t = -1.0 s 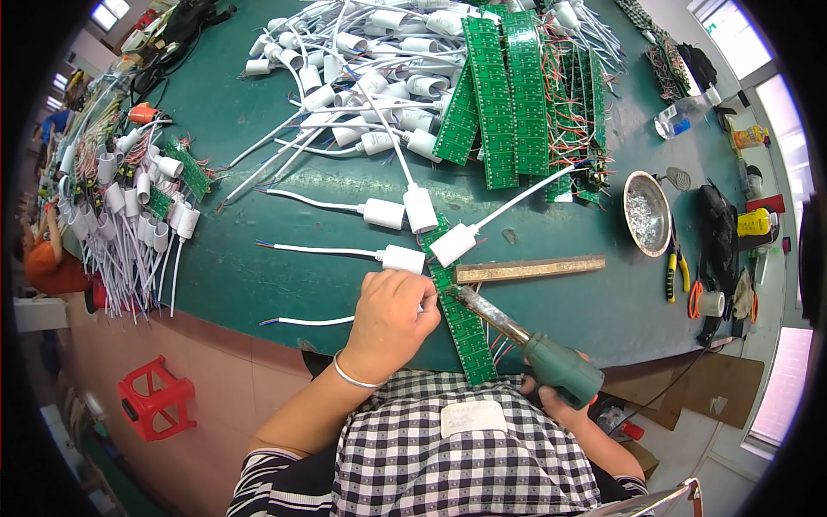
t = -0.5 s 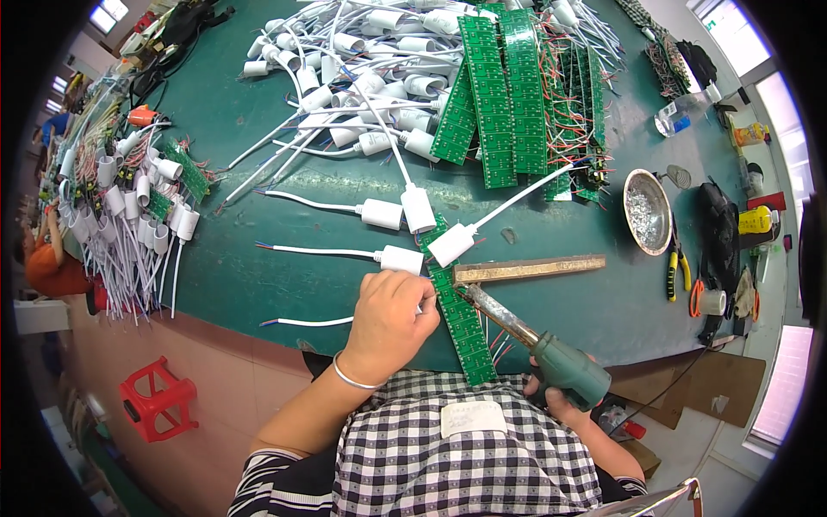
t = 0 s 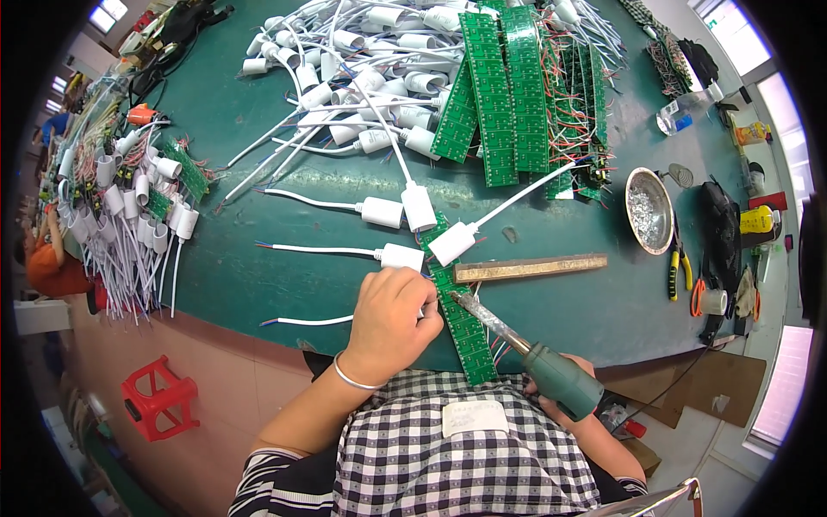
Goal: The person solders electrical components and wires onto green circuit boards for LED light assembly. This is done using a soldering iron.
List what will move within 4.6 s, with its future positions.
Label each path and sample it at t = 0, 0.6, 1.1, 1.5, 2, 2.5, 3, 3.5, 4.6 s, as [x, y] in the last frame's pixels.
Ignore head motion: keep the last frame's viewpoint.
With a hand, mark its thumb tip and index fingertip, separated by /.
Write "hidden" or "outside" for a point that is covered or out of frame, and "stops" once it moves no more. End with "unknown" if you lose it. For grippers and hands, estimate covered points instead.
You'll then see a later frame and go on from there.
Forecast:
green soldering gun: [549, 368] [544, 370] [549, 366] [570, 367] [701, 302] [677, 302] [677, 297] [675, 305] [565, 372]
white lamp socket with cable: [395, 311] [396, 310] [397, 311] [396, 310] [401, 310] [405, 311] [423, 278] stops
white lamp socket with cable: hidden hidden hidden hidden hidden hidden [332, 127] [297, 68] [389, 333]
left hand: [427, 306]/[426, 301] [428, 307]/[427, 301] [426, 306]/[427, 301] [427, 305]/[427, 299] [421, 303]/[421, 301] [409, 322]/[421, 290] [362, 148]/[370, 127] [318, 72]/[317, 47] [421, 322]/[419, 315]
right hand: [532, 395]/[534, 370] [531, 386]/[534, 376] [524, 397]/[538, 364] [539, 395]/[553, 361] [691, 304]/[691, 291] [668, 308]/[666, 284] [668, 308]/[667, 284] [663, 312]/[662, 289] [544, 400]/[543, 371]

